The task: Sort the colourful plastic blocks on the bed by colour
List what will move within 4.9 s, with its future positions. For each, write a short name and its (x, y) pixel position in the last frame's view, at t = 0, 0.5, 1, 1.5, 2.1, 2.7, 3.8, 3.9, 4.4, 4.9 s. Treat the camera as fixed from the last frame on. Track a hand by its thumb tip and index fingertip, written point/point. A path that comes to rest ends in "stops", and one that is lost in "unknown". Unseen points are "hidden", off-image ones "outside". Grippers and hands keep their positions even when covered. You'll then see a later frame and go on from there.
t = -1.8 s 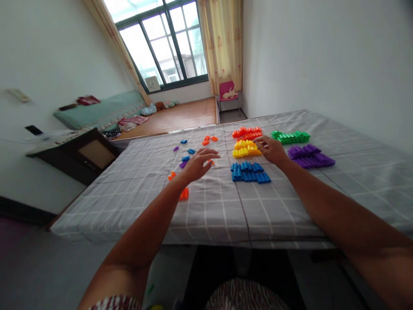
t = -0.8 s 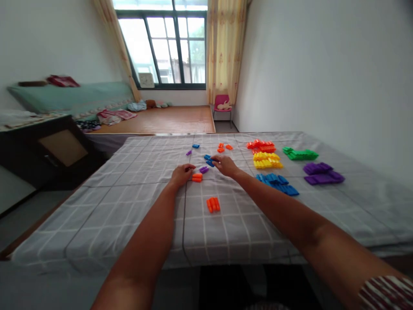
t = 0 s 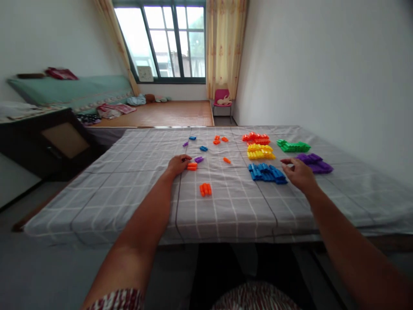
purple block: (199, 159) (196, 159) (234, 151) (312, 161) hidden hidden hidden hidden hidden hidden
blue block: (203, 148) (203, 148) (203, 148) (203, 148) (203, 148) hidden (270, 173) (269, 173) hidden hidden
blue block: (192, 139) (192, 139) (192, 139) (192, 139) (192, 139) (192, 139) (192, 139) (192, 139) (192, 139) (201, 144)
left hand: (187, 161)/(190, 159) (184, 161)/(190, 160) (183, 159)/(188, 158) (183, 158)/(187, 158) (179, 159)/(182, 157) (179, 159)/(182, 157) (178, 158)/(181, 157) (178, 158)/(181, 157) stops
right hand: (280, 165)/(279, 162) (198, 161)/(199, 157) (237, 156)/(231, 147) (318, 169)/(311, 166) (222, 152)/(216, 150) (207, 152)/(211, 149) (269, 178)/(265, 172) (267, 177)/(263, 172) (207, 152)/(204, 149) unknown

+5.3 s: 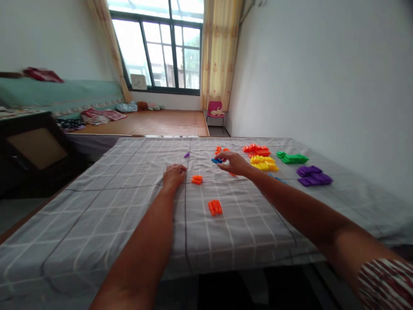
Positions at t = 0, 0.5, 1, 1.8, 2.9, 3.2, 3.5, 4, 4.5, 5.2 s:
blue block: (217, 161) (291, 182) hidden hidden hidden hidden hidden hidden hidden hidden
small purple block: (187, 155) (187, 155) (187, 155) (186, 156) (278, 159) (297, 157) (315, 173) hidden hidden hidden
right hand: (219, 164)/(216, 159) (290, 185)/(287, 179) (241, 174)/(237, 170) (189, 158)/(188, 159) (278, 162)/(278, 163) (297, 159)/(299, 158) (317, 177)/(317, 176) (301, 171)/(300, 172) unknown

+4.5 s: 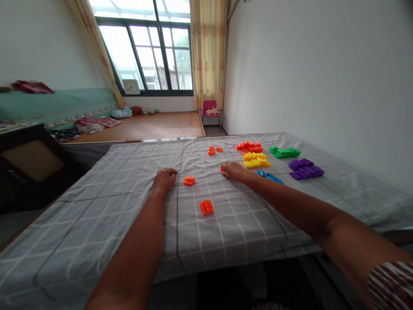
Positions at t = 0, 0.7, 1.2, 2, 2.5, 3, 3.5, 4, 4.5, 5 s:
wide orange block: (206, 208) (206, 208) (206, 208) (225, 164) (234, 169) (229, 167) (257, 138) (255, 141) hidden hidden

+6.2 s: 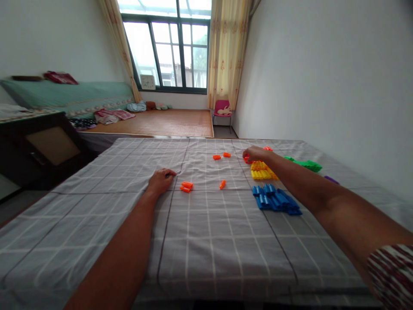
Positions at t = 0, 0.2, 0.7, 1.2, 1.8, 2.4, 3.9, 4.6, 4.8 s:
orange block: (226, 155) (226, 155) (227, 157) (253, 150) (260, 152) hidden hidden hidden hidden
right hand: (249, 162)/(244, 158) (241, 158)/(237, 153) (228, 161)/(225, 159) (255, 155)/(249, 149) (260, 157)/(255, 153) (213, 160)/(214, 157) (196, 183)/(195, 177) unknown

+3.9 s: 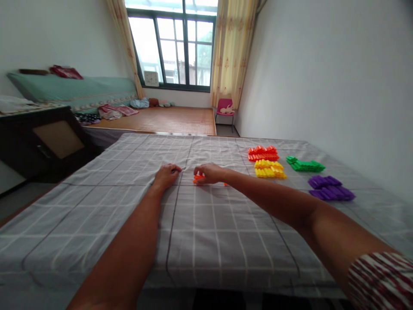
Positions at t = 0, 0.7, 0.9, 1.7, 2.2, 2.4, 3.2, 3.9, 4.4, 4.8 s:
small orange block: (226, 183) (226, 183) (226, 183) (266, 150) hidden hidden hidden hidden hidden hidden
bunch of blue blocks: (278, 196) (278, 196) (278, 196) (278, 196) (278, 196) (278, 196) (278, 196) (278, 196) (282, 193) (230, 174)
left hand: (177, 171)/(181, 171) (177, 171)/(181, 170) (177, 171)/(181, 170) (177, 171)/(181, 170) (175, 170)/(179, 169) (178, 168)/(179, 167) (178, 167)/(178, 162) (236, 184)/(234, 171) (273, 209)/(274, 180) (221, 184)/(223, 167)

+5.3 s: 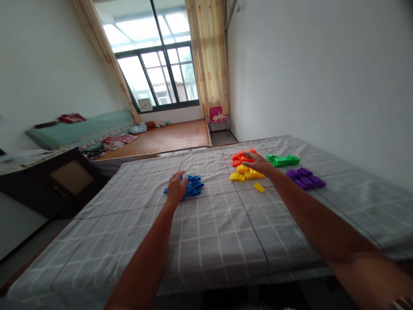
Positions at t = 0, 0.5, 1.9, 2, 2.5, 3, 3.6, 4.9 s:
bunch of yellow blocks: (247, 174) (242, 173) (201, 177) stops
bunch of orange blocks: (243, 158) (243, 158) (243, 158) (243, 158) (241, 159) (205, 169) (184, 179) (184, 179)
bunch of purple blocks: (306, 179) (306, 179) (306, 179) (306, 179) (306, 179) (306, 179) (306, 179) (272, 181)
left hand: (187, 178)/(187, 172) (234, 185)/(233, 167) (226, 175)/(224, 161) (232, 173)/(229, 158) unknown
right hand: (241, 165)/(240, 156) (251, 179)/(244, 167) (257, 161)/(256, 144) (257, 161)/(252, 143) (250, 165)/(242, 156) unknown

